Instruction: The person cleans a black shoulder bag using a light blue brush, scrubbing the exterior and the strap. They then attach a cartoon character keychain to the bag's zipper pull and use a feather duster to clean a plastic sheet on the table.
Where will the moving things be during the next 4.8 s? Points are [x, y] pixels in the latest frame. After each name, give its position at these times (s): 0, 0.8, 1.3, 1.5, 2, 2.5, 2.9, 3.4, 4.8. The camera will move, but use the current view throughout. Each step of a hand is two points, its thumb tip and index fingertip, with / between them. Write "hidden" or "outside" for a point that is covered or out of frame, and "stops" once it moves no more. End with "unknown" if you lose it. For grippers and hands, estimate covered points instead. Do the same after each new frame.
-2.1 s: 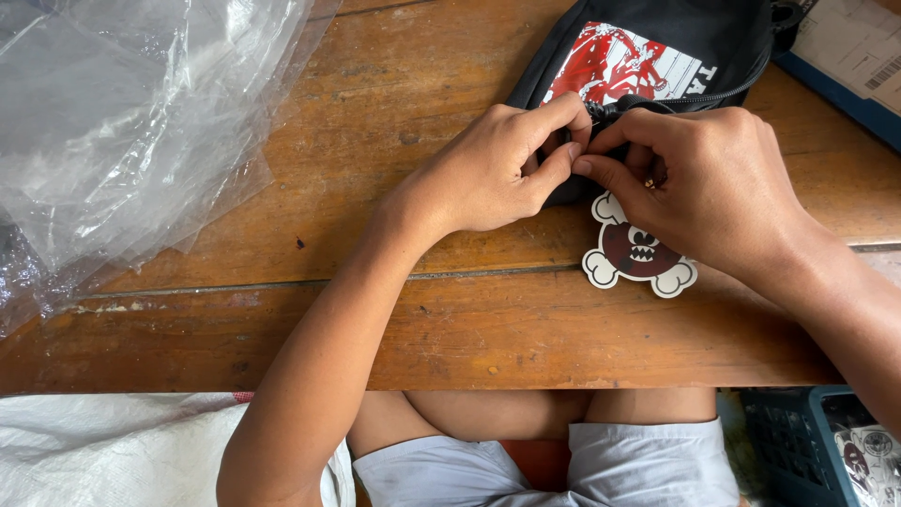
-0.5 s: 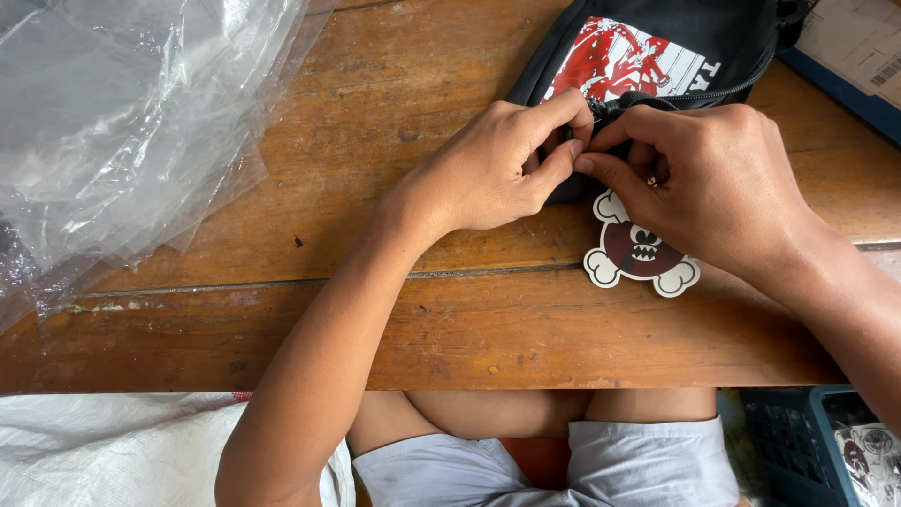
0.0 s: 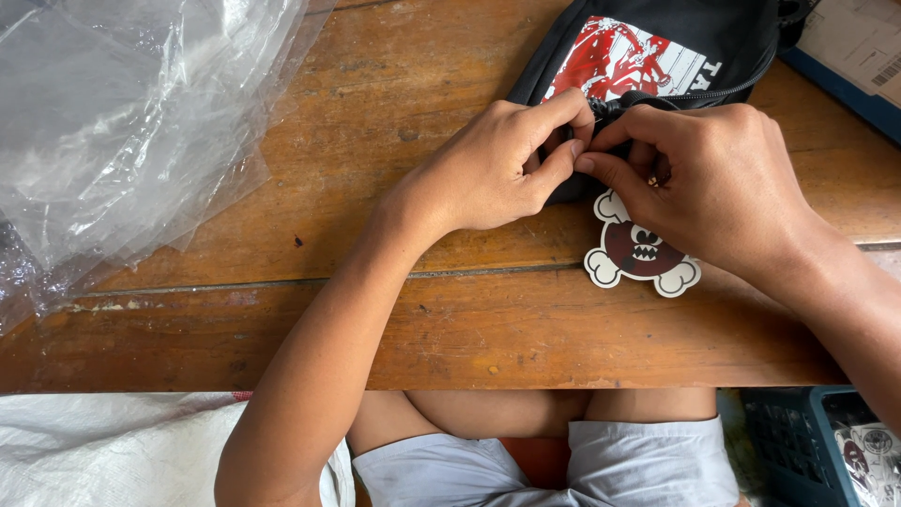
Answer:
cartoon skull and crossbones keychain: [642, 248] [643, 248] [643, 247] [645, 246] [659, 246] [671, 250] [674, 251] [670, 251] [631, 255]
left hand: [582, 156]/[573, 156] [582, 155]/[573, 155] [583, 150]/[575, 150] [581, 163]/[582, 155] [591, 161]/[579, 156] [587, 168]/[585, 165] [581, 148]/[582, 156] [591, 161]/[582, 151] [580, 137]/[598, 151]
right hand: [590, 161]/[605, 150] [592, 161]/[604, 149] [591, 160]/[606, 153] [587, 166]/[610, 156] [599, 179]/[619, 166] [593, 205]/[616, 162] [611, 173]/[606, 164] [619, 171]/[613, 163] [602, 158]/[631, 150]

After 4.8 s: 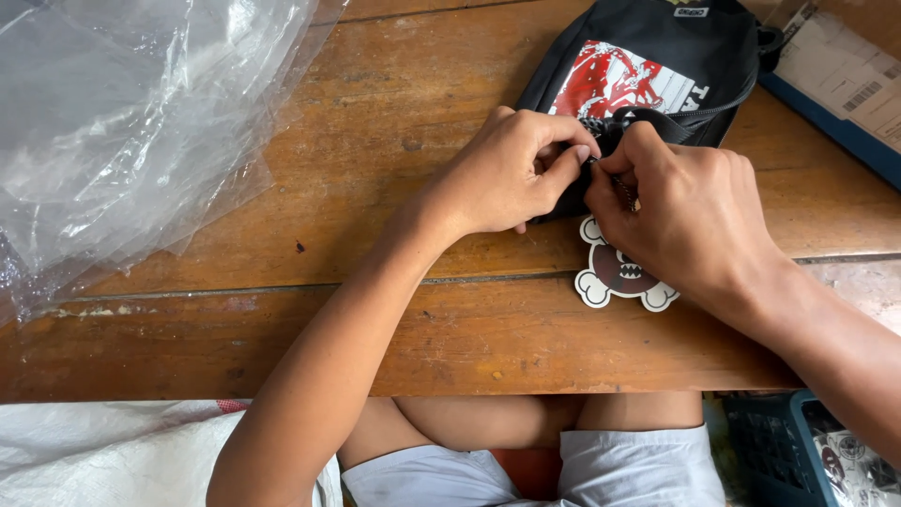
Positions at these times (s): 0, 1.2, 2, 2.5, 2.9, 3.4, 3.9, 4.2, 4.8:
black shoulder bag with red and white print: [643, 96] [622, 105] [622, 104] [626, 93] [630, 95] [608, 93] stops
cartoon skull and crossbones keychain: [628, 266] [629, 269] [636, 252] [605, 214] [591, 232] [594, 230] [628, 222] [627, 225] [624, 228]
left hand: [582, 153]/[598, 167] [568, 168]/[575, 179] [562, 119]/[553, 135] [565, 89]/[561, 94] [579, 76]/[587, 91] [592, 94]/[597, 103] [628, 142]/[632, 127] [635, 168]/[645, 137] [631, 144]/[623, 154]
right hand: [599, 174]/[627, 167] [589, 181]/[605, 173] [585, 171]/[607, 160] [669, 162]/[627, 148] [634, 157]/[611, 160] [643, 151]/[625, 144] [650, 146]/[685, 116] [675, 138]/[682, 110] [622, 153]/[656, 110]

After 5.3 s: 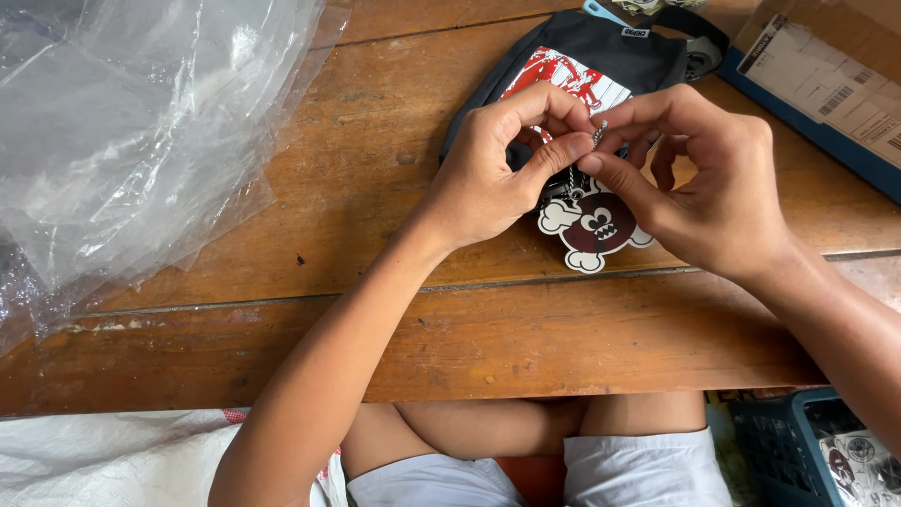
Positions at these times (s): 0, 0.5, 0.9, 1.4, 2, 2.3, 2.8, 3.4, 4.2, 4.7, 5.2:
left hand: [594, 138]/[586, 140] [596, 131]/[572, 124] [591, 144]/[596, 135] [589, 168]/[602, 147] [582, 145]/[597, 136] [579, 146]/[593, 139] [582, 147]/[587, 152] [586, 155]/[591, 149] [592, 164]/[579, 171] [585, 156]/[574, 160] [582, 156]/[565, 161]
right hand: [584, 159]/[603, 129] [588, 164]/[597, 153] [584, 160]/[603, 154] [585, 155]/[609, 148] [586, 157]/[598, 153] [584, 156]/[609, 135] [588, 158]/[596, 136] [599, 170]/[614, 150] [587, 165]/[585, 152] [595, 156]/[593, 158] [601, 141]/[608, 156]

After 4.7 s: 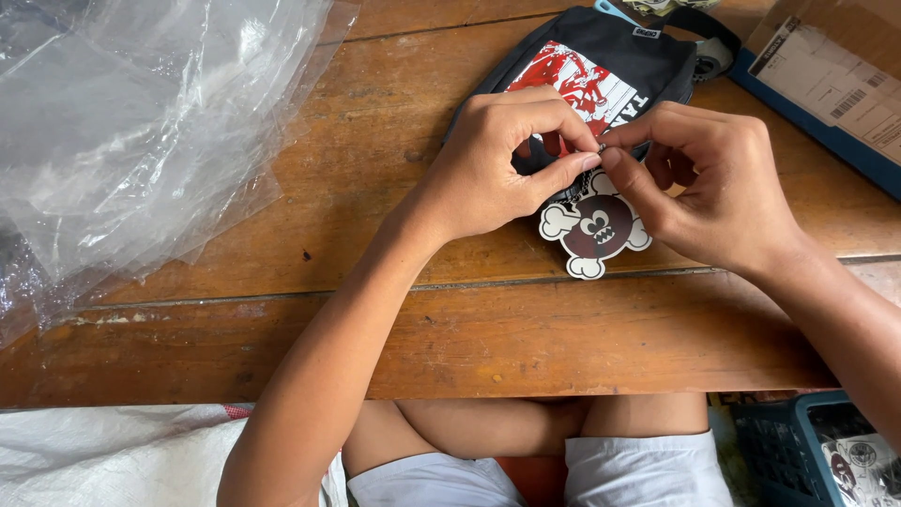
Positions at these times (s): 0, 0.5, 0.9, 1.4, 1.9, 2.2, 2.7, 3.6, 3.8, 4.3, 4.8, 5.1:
black shoulder bag with red and white print: [581, 99] [581, 99] [581, 99] [581, 99] [581, 99] [581, 99] [581, 99] [588, 98] [586, 100] [581, 101] [585, 159] [587, 161]
cartoon skull and crossbones keychain: [595, 227] [594, 226] [592, 225] [592, 227] [591, 225] [590, 224] [593, 223] [586, 223] [586, 232] [609, 203] [599, 182] [582, 196]
left hand: [598, 155]/[587, 159] [595, 155]/[577, 160] [583, 141]/[583, 145] [593, 145]/[590, 140] [592, 154]/[586, 157] [577, 152]/[569, 160] [584, 242]/[595, 151] [570, 178]/[582, 162] [571, 175]/[582, 164] [566, 191]/[572, 177] [578, 200]/[566, 183] [605, 181]/[546, 181]
right hand: [607, 155]/[605, 157] [612, 141]/[620, 156] [611, 144]/[618, 155] [606, 149]/[612, 154] [602, 148]/[610, 152] [606, 143]/[612, 150] [622, 135]/[627, 150] [627, 185]/[613, 142] [617, 184]/[595, 159] [625, 195]/[619, 128] [609, 153]/[620, 97] [598, 173]/[594, 130]

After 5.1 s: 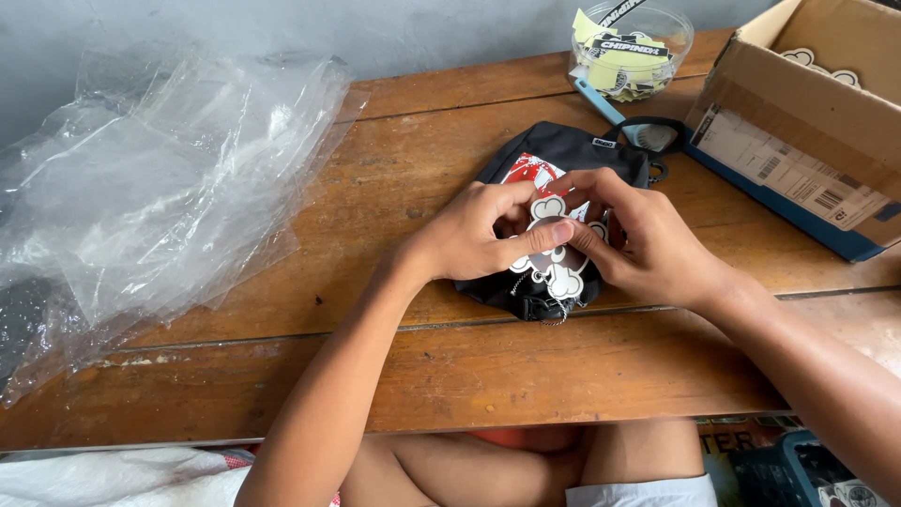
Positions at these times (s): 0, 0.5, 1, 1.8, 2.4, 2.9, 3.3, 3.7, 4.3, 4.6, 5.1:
black shoulder bag with red and white print: [552, 218] [552, 219] [550, 219] [550, 219] [514, 216] [475, 172] [448, 136] [472, 127] [476, 121] [480, 116] [478, 125]
cartoon skull and crossbones keychain: [558, 248] [554, 255] [546, 245] [521, 248] [423, 136] stops
left hand: [568, 234]/[523, 235] [539, 249]/[551, 196] [536, 238]/[549, 210] [524, 231]/[523, 203] [444, 166]/[420, 197] [385, 139]/[389, 174] [344, 114]/[366, 148] [352, 117]/[363, 160] [424, 136]/[413, 130] [466, 173]/[464, 158] [463, 176]/[461, 170]
right hand: [565, 228]/[560, 194] [556, 252]/[530, 198] [562, 285]/[546, 224] [555, 255]/[555, 225] [553, 300]/[535, 223] [486, 230]/[485, 186] [455, 225]/[457, 155] [474, 208]/[505, 174] [527, 145]/[533, 127] [574, 138]/[573, 87] [533, 163]/[543, 147]

